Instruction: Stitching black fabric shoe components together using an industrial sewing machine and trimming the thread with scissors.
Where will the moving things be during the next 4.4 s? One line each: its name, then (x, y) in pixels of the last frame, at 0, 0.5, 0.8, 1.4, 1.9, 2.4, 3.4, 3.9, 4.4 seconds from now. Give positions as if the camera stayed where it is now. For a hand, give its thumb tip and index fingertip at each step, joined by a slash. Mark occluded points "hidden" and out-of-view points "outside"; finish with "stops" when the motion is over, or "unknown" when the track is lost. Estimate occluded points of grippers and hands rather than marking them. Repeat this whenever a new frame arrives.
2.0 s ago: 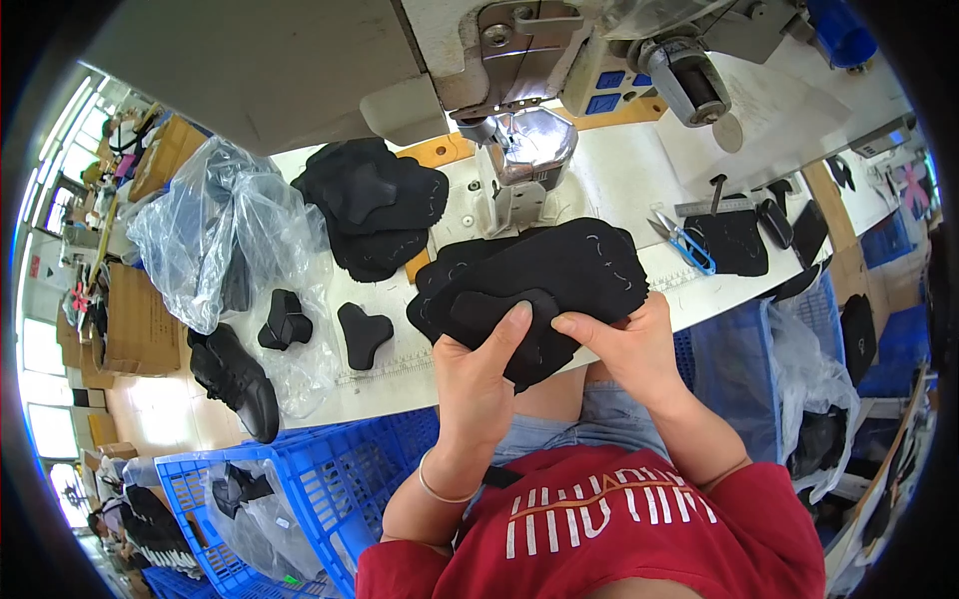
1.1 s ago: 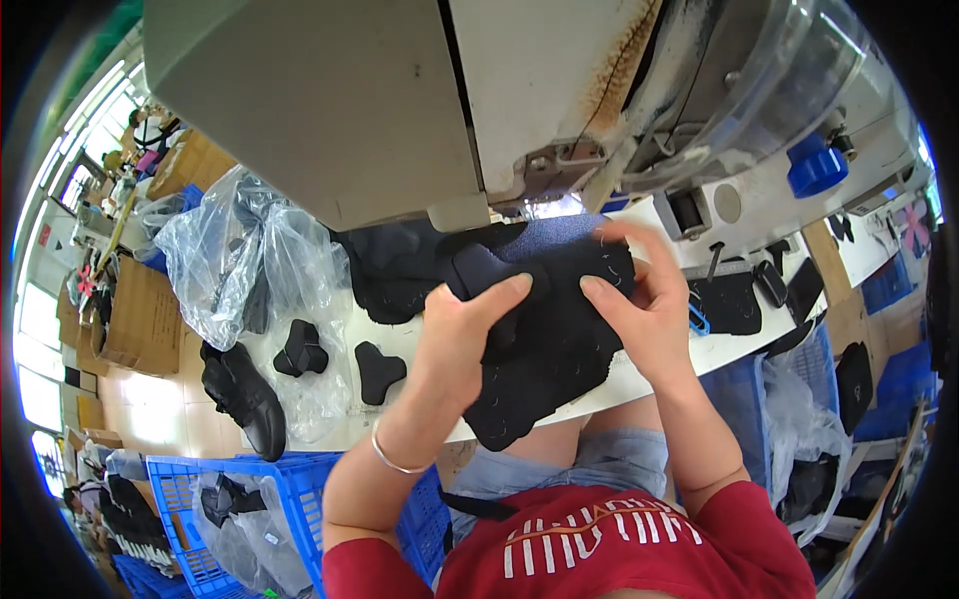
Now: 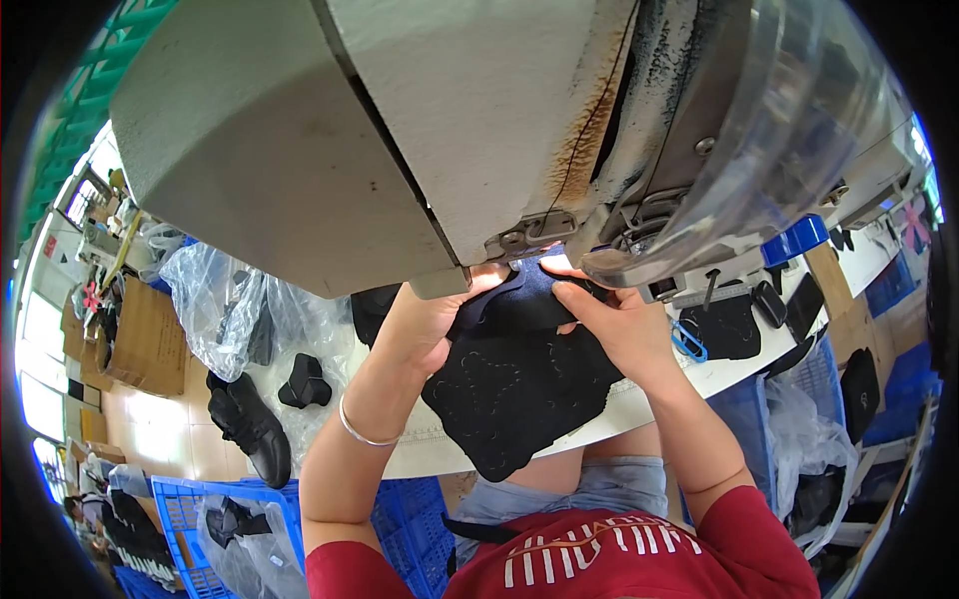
left hand: (496, 274)/(496, 257) (489, 270)/(497, 256) (498, 271)/(493, 252) (496, 275)/(489, 258) (488, 276)/(498, 262) (481, 290)/(495, 283) (525, 316)/(532, 311) (531, 315)/(535, 305) (520, 299)/(533, 304)
right hand: (559, 290)/(555, 285) (569, 290)/(567, 290) (581, 290)/(580, 275) (571, 319)/(584, 310) (534, 311)/(550, 345) (555, 298)/(564, 324) (554, 319)/(563, 341) (560, 310)/(563, 332) (550, 294)/(552, 315)

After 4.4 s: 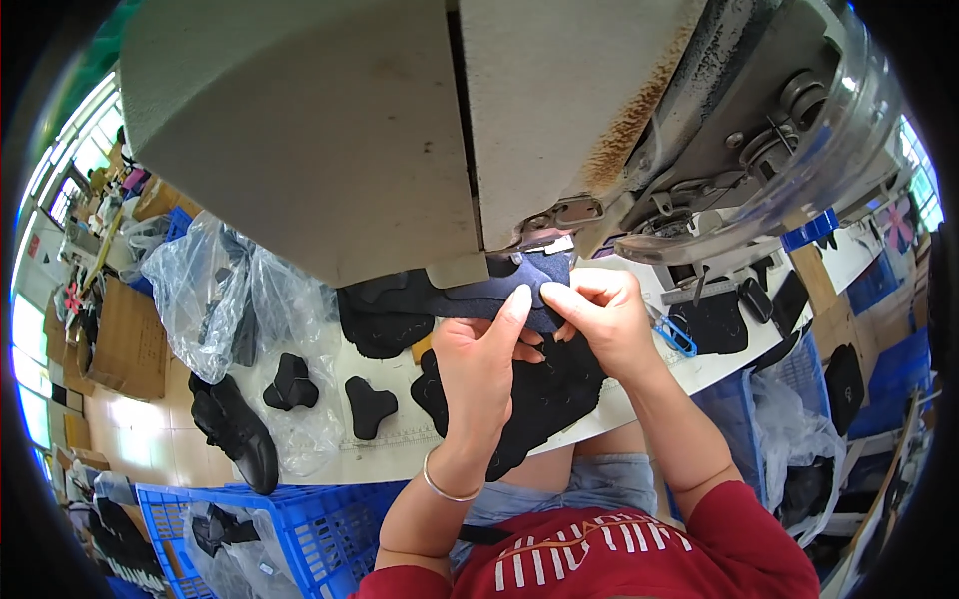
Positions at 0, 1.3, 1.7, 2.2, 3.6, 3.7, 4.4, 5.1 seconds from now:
black fabric shoe panel with three-lobed patch: (503, 291) (502, 278) (468, 298) (466, 299) (473, 304) (473, 306) (490, 311) (497, 313)
left hand: (517, 295)/(529, 300) (489, 265)/(489, 257) (509, 278)/(506, 276) (471, 288)/(481, 284) (472, 299)/(475, 287) (476, 299)/(476, 287) (503, 312)/(492, 290) (526, 335)/(526, 324)
right hand: (546, 290)/(547, 311) (569, 385)/(563, 381) (578, 380)/(571, 378) (548, 343)/(538, 337) (517, 298)/(510, 307) (520, 296)/(513, 308) (557, 319)/(553, 342) (552, 331)/(563, 358)

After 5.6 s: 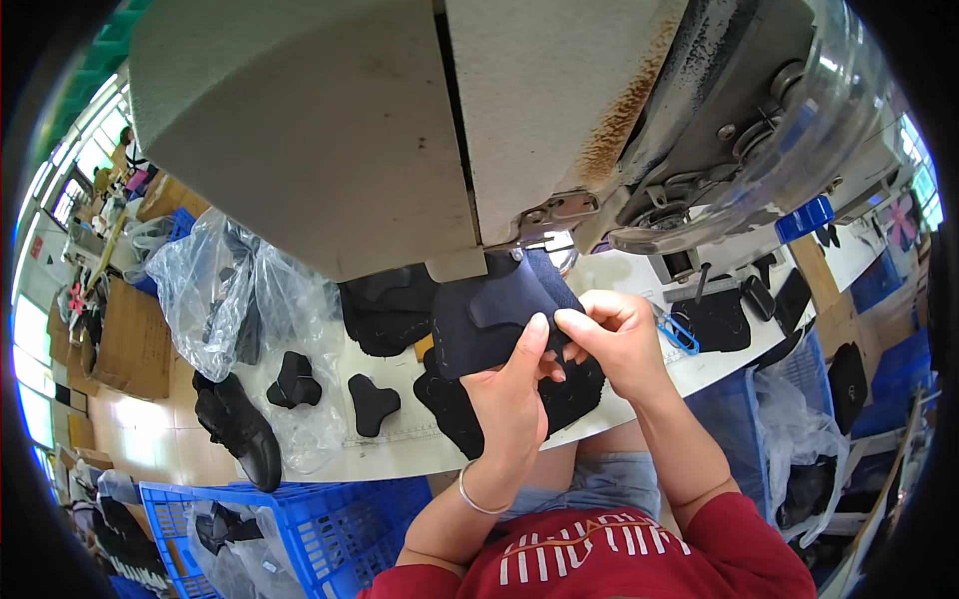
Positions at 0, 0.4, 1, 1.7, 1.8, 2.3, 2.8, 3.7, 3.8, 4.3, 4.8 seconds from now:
black fabric shoe panel with three-lobed patch: (501, 307) (492, 300) (481, 285) (510, 270) (513, 270) (453, 293) (484, 308) (481, 306) (480, 305) (484, 306) (495, 303)
left hand: (536, 321)/(531, 313) (528, 307)/(518, 294) (507, 277)/(508, 287) (499, 267)/(505, 262) (499, 267)/(504, 260) (500, 268)/(499, 258) (574, 346)/(577, 367) (473, 255)/(486, 229) (472, 248)/(486, 230) (494, 256)/(495, 231) (487, 262)/(489, 248)
right hand: (560, 317)/(571, 338) (552, 302)/(555, 322) (534, 286)/(540, 311) (590, 339)/(587, 353) (601, 352)/(598, 364) (614, 361)/(610, 373) (590, 344)/(585, 355) (513, 311)/(538, 338) (514, 308)/(537, 336) (525, 300)/(531, 320) (535, 299)/(543, 318)

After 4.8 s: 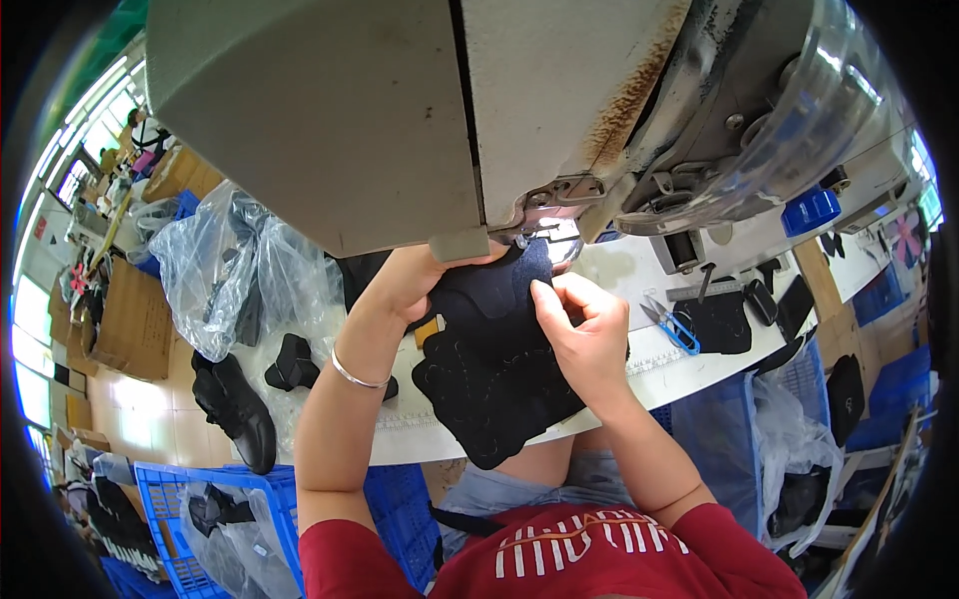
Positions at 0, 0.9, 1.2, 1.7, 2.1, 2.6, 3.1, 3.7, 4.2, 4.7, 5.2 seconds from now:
black fabric shoe panel with three-lobed patch: (498, 292) (531, 303) (539, 304) (546, 294) (538, 292) (516, 283) (520, 279) stops
left hand: (491, 251)/(494, 237) (522, 272)/(521, 245) (526, 273)/(524, 241) (534, 262)/(527, 232) (505, 261)/(498, 256) (481, 228)/(482, 218) (487, 240)/(486, 236) (489, 248)/(482, 238) (502, 265)/(501, 255) (501, 259)/(504, 257) (501, 260)/(503, 247)
right hand: (537, 290)/(545, 309) (580, 277)/(572, 260) (581, 281)/(571, 261) (577, 266)/(569, 248) (559, 287)/(553, 264) (549, 292)/(546, 276) (556, 285)/(550, 276) (578, 267)/(569, 263) (577, 276)/(567, 265) (577, 275)/(568, 264) (579, 263)/(571, 253)

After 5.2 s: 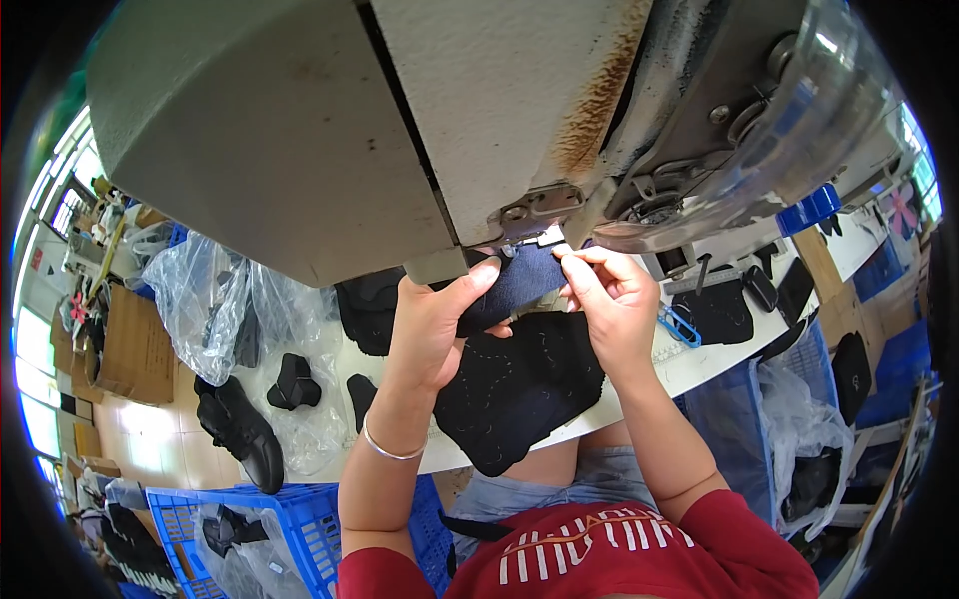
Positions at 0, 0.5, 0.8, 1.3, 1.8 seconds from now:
black fabric shoe panel with three-lobed patch: (514, 280) (515, 275) (476, 269) (475, 269) (391, 276)
left hand: (490, 268)/(492, 254) (478, 258)/(492, 253) (402, 243)/(412, 246) (430, 270)/(425, 246) (367, 248)/(363, 230)
right hand: (570, 265)/(561, 256) (572, 291)/(564, 282) (591, 325)/(582, 316) (594, 223)/(592, 241) (580, 222)/(588, 249)

